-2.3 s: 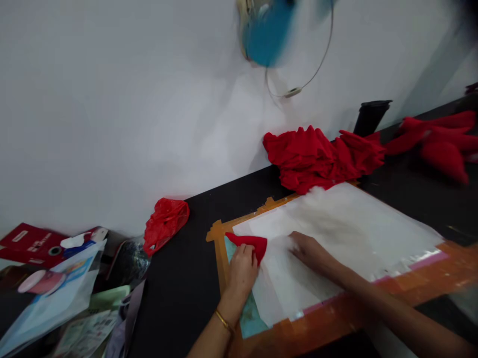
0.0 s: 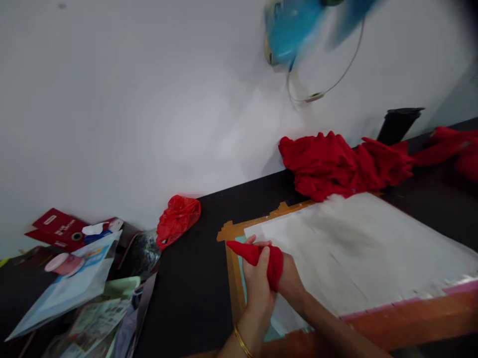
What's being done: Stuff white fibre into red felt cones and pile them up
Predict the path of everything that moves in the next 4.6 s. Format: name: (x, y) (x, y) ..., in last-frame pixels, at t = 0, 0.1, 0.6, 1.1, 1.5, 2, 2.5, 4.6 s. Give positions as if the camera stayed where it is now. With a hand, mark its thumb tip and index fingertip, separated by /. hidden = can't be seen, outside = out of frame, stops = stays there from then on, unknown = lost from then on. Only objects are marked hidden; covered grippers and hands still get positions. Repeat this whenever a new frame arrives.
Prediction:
red felt cone: (260, 258) (261, 256) (258, 254) (271, 263) (252, 254) (263, 259) (264, 254) (268, 270)
left hand: (265, 246)/(252, 237) (265, 244)/(253, 237) (251, 237)/(255, 238) (283, 258)/(265, 244) (245, 239)/(250, 240) (255, 241)/(262, 248) (261, 242)/(264, 243) (256, 242)/(257, 245)
right hand: (262, 257)/(255, 258) (261, 257)/(254, 254) (276, 268)/(266, 258) (272, 285)/(260, 276) (286, 277)/(273, 264) (270, 270)/(266, 274) (277, 274)/(272, 278) (272, 279)/(257, 264)

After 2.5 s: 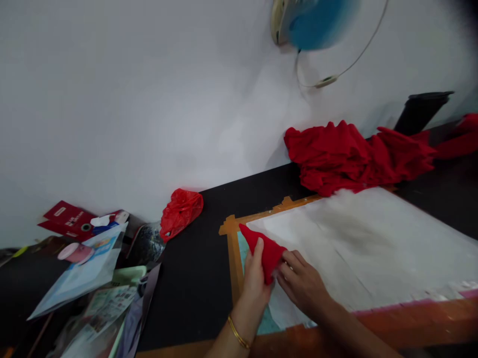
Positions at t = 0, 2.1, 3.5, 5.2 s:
red felt cone: (265, 250) (269, 266) (273, 267) (266, 256)
left hand: (262, 238)/(265, 238) (257, 237)/(258, 241) (262, 245)/(268, 248) (253, 238)/(262, 242)
right hand: (278, 270)/(273, 273) (273, 275)/(258, 259) (275, 275)/(262, 254) unknown

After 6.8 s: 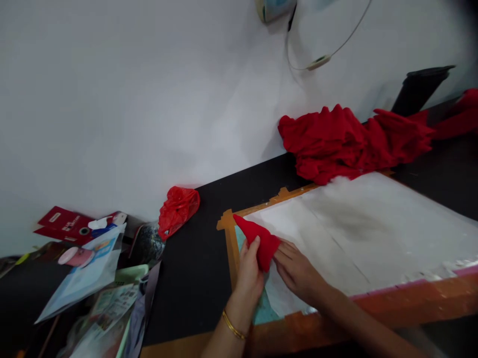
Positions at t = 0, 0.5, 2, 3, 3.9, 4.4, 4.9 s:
red felt cone: (261, 241) (258, 245) (267, 250) (266, 254) (255, 242) (263, 241) (265, 244)
tuft of white fibre: hidden (267, 259) hidden hidden (254, 251) (261, 252) (269, 254)
right hand: (277, 261)/(261, 249) (272, 244)/(270, 245) (275, 247)/(265, 244) (277, 249)/(267, 244) (268, 248)/(265, 243) (271, 245)/(263, 232) (275, 233)/(268, 233)

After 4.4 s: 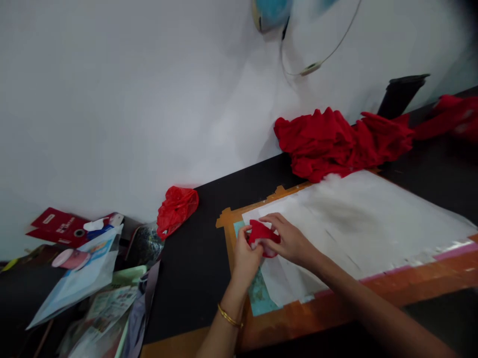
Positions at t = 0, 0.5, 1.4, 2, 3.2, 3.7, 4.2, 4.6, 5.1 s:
red felt cone: (261, 235) (264, 237) (262, 234) (261, 228) (262, 237) (264, 238) (262, 241) (257, 247) (254, 244)
tuft of white fibre: (260, 245) (268, 246) (268, 241) (269, 236) (268, 237) (268, 243) (267, 255) hidden hidden
left hand: (260, 245)/(253, 227) (262, 237)/(257, 226) (260, 238)/(256, 224) (261, 237)/(262, 225) (261, 238)/(261, 225) (262, 247)/(259, 226) (253, 249)/(254, 244) (247, 233)/(251, 228) (257, 233)/(258, 224)
right hand: (269, 238)/(261, 226) (272, 227)/(266, 227) (271, 228)/(264, 225) (273, 227)/(269, 230) (271, 234)/(271, 233) (277, 233)/(271, 227) (279, 250)/(272, 240) (276, 252)/(267, 254) (274, 254)/(264, 246)

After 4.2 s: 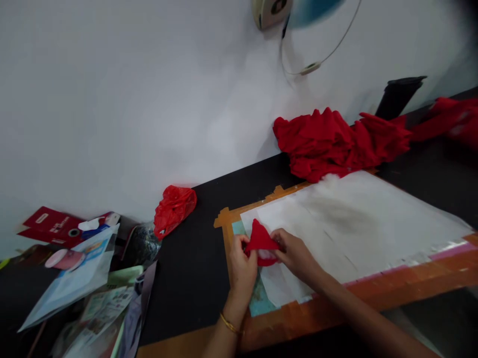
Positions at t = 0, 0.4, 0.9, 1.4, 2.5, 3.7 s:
red felt cone: (261, 242) (255, 247) (252, 244) (266, 258) (265, 241) (255, 233)
left hand: (251, 250)/(252, 244) (245, 233)/(250, 228) (255, 234)/(257, 224) (261, 237)/(265, 234) (258, 226)/(262, 223) (265, 240)/(259, 222)
right hand: (277, 250)/(271, 241) (274, 252)/(265, 254) (272, 254)/(262, 246) (260, 233)/(254, 232) (280, 259)/(266, 253) (291, 250)/(281, 243)

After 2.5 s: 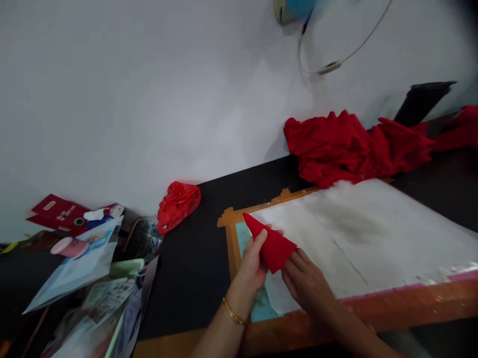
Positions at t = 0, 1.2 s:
red felt cone: (272, 246) (261, 236)
left hand: (265, 230)/(269, 226) (271, 244)/(265, 225)
right hand: (287, 266)/(272, 258) (299, 257)/(289, 249)

